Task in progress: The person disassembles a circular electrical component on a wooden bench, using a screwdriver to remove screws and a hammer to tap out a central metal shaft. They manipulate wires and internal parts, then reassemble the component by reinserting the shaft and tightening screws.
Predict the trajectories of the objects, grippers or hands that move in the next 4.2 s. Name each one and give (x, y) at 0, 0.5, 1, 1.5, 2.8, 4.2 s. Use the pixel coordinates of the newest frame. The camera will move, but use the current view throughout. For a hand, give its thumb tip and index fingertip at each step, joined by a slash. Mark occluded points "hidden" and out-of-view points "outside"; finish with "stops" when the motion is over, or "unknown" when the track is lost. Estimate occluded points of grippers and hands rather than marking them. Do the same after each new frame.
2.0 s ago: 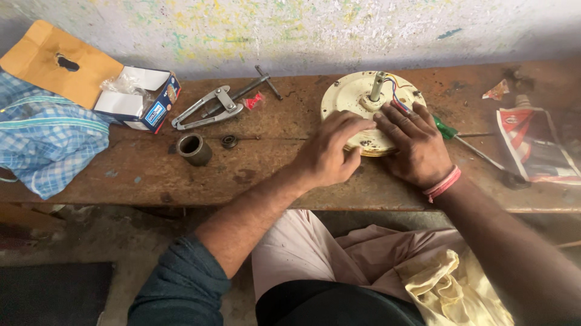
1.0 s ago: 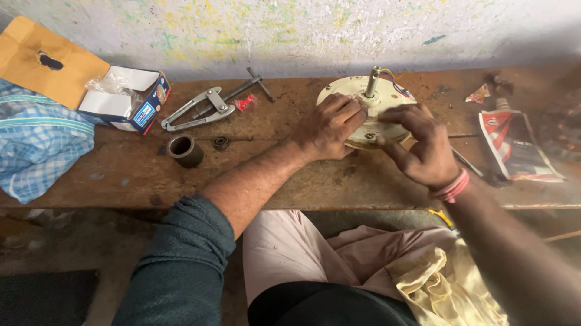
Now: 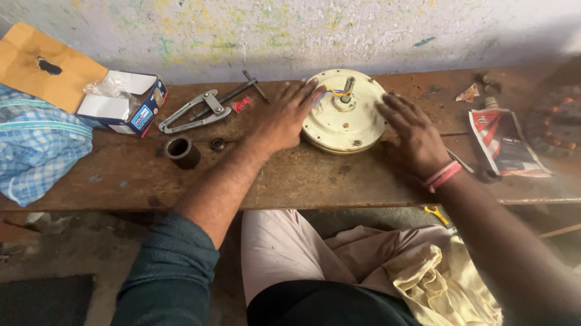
cream round fan motor with shaft and wires: (344, 112) (348, 96) (358, 75) (360, 72) (362, 108) (360, 109)
left hand: (298, 120)/(323, 86) (345, 125)/(336, 81) (339, 45)/(331, 61) (350, 45)/(335, 54) (358, 133)/(359, 109) (353, 141)/(358, 117)
right hand: (385, 141)/(379, 102) (373, 111)/(377, 78) (401, 39)/(395, 61) (397, 30)/(401, 57) (379, 116)/(388, 114) (366, 123)/(387, 131)

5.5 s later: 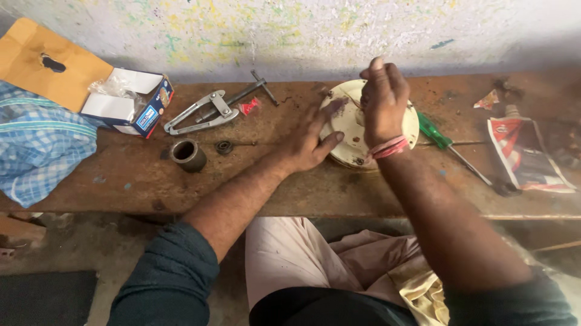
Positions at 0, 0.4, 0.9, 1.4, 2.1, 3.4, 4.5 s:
green-handled screwdriver: (448, 146) (448, 146) (448, 146) (436, 134) (426, 110) (436, 61) (423, 49)
left hand: (341, 135)/(338, 100) (339, 136)/(338, 101) (341, 136)/(340, 100) (342, 136)/(340, 101) (371, 133)/(350, 89) (368, 130)/(346, 84) (367, 131)/(344, 87)
right hand: (379, 58)/(364, 77) (450, 48)/(394, 53) (404, 42)/(356, 59) (436, 135)/(441, 121) (432, 103)/(483, 47) (457, 53)/(486, 14) (423, 37)/(437, 0)

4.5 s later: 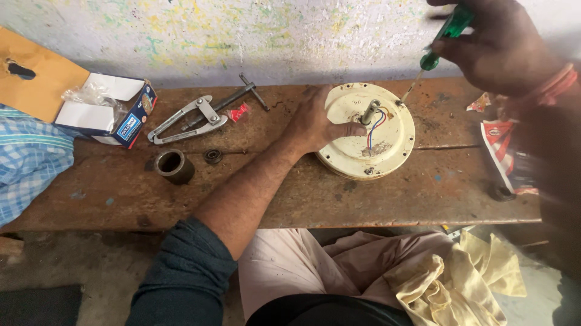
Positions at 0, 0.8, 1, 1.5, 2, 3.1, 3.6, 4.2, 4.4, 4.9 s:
green-handled screwdriver: (433, 57) (451, 79) (459, 82) (462, 92) (455, 90) (443, 84) (445, 81) (442, 83) (448, 85) (445, 81)
left hand: (363, 134)/(337, 90) (348, 96)/(324, 64) (350, 107)/(336, 86) (349, 112)/(333, 92) stops
right hand: (422, 42)/(436, 4) (455, 63)/(477, 30) (467, 59)/(489, 26) (476, 80)/(501, 52) (463, 75)/(498, 47) (453, 73)/(450, 29) (457, 73)/(462, 23) (455, 71)/(451, 33) (454, 58)/(474, 31) (456, 68)/(459, 16)

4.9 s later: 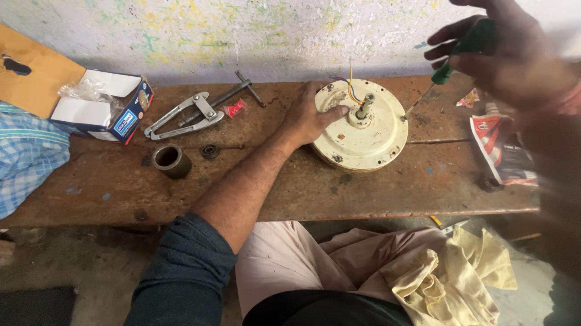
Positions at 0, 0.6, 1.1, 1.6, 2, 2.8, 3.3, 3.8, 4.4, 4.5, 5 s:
green-handled screwdriver: (444, 73) (448, 75) (480, 91) (476, 110) (459, 96) (451, 95) (449, 97) (450, 94) (448, 76) (453, 72) (452, 93)
left hand: (346, 110)/(329, 86) (347, 109)/(328, 87) (344, 119)/(320, 88) (351, 100)/(334, 84) (349, 104)/(332, 86) (351, 104)/(332, 86) stops
right hand: (455, 62)/(458, 10) (445, 53)/(479, 25) (490, 73)/(521, 50) (489, 102)/(525, 77) (471, 85)/(488, 59) (461, 91)/(482, 62) (460, 91)/(481, 60) (461, 87)/(483, 58) (459, 65)/(473, 26) (463, 58)/(491, 30) (462, 102)/(470, 87)

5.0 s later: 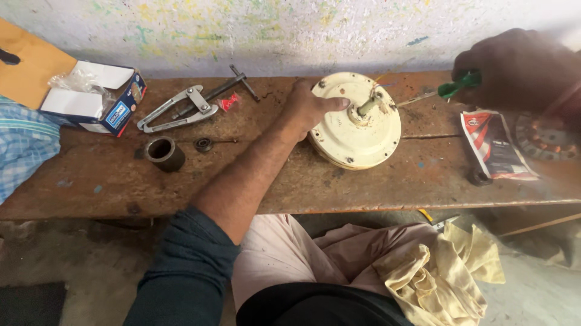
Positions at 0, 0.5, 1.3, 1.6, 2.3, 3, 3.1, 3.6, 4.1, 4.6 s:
cream round fan motor with shaft and wires: (354, 120) (343, 92) (341, 95) (340, 94) (342, 91) (344, 92) (344, 94) (342, 93) (337, 103) (336, 118)
green-handled screwdriver: (444, 91) (433, 91) (431, 95) (431, 106) (434, 99) (434, 98) (436, 104) (432, 91) (419, 116) (415, 130)
left hand: (348, 100)/(332, 86) (340, 88)/(315, 48) (340, 93)/(324, 36) (341, 91)/(330, 31) (341, 94)/(329, 33) (342, 92)/(330, 32) (341, 93)/(332, 32) (340, 94)/(330, 35) (334, 88)/(311, 50) (303, 111)/(278, 111)
right hand: (454, 99)/(462, 84) (444, 99)/(458, 85) (435, 106)/(457, 93) (430, 112)/(437, 97) (429, 94)/(437, 114) (430, 95)/(445, 117) (428, 98)/(441, 118) (450, 99)/(465, 91) (412, 122)/(430, 127) (413, 137)/(416, 149)

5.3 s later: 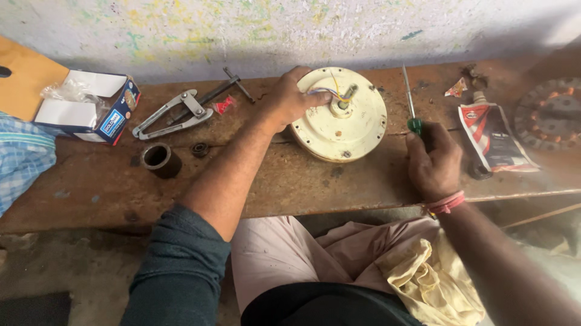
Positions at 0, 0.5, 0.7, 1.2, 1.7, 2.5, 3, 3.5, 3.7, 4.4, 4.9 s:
cream round fan motor with shaft and wires: (339, 114) (337, 98) (337, 100) (335, 99) (337, 101) (341, 98) (338, 99) (338, 100) (339, 99) (336, 99) (329, 113)
green-handled screwdriver: (414, 121) (433, 106) (430, 106) (428, 105) (433, 89) (443, 87) (428, 80) (428, 81) (429, 79) (428, 85) (430, 137)
left hand: (332, 98)/(322, 76) (341, 82)/(326, 37) (341, 84)/(328, 38) (342, 84)/(326, 36) (345, 88)/(331, 37) (347, 87)/(335, 36) (344, 85)/(331, 38) (343, 88)/(331, 39) (342, 87)/(332, 39) (339, 85)/(327, 40) (319, 87)/(300, 82)
right hand: (413, 135)/(416, 127) (445, 108)/(439, 112) (446, 113)/(438, 114) (443, 110)/(437, 111) (448, 98)/(447, 80) (435, 102)/(457, 99) (452, 81)/(464, 69) (435, 96)/(456, 74) (433, 94)/(457, 82) (424, 96)/(460, 107) (426, 143)/(438, 149)

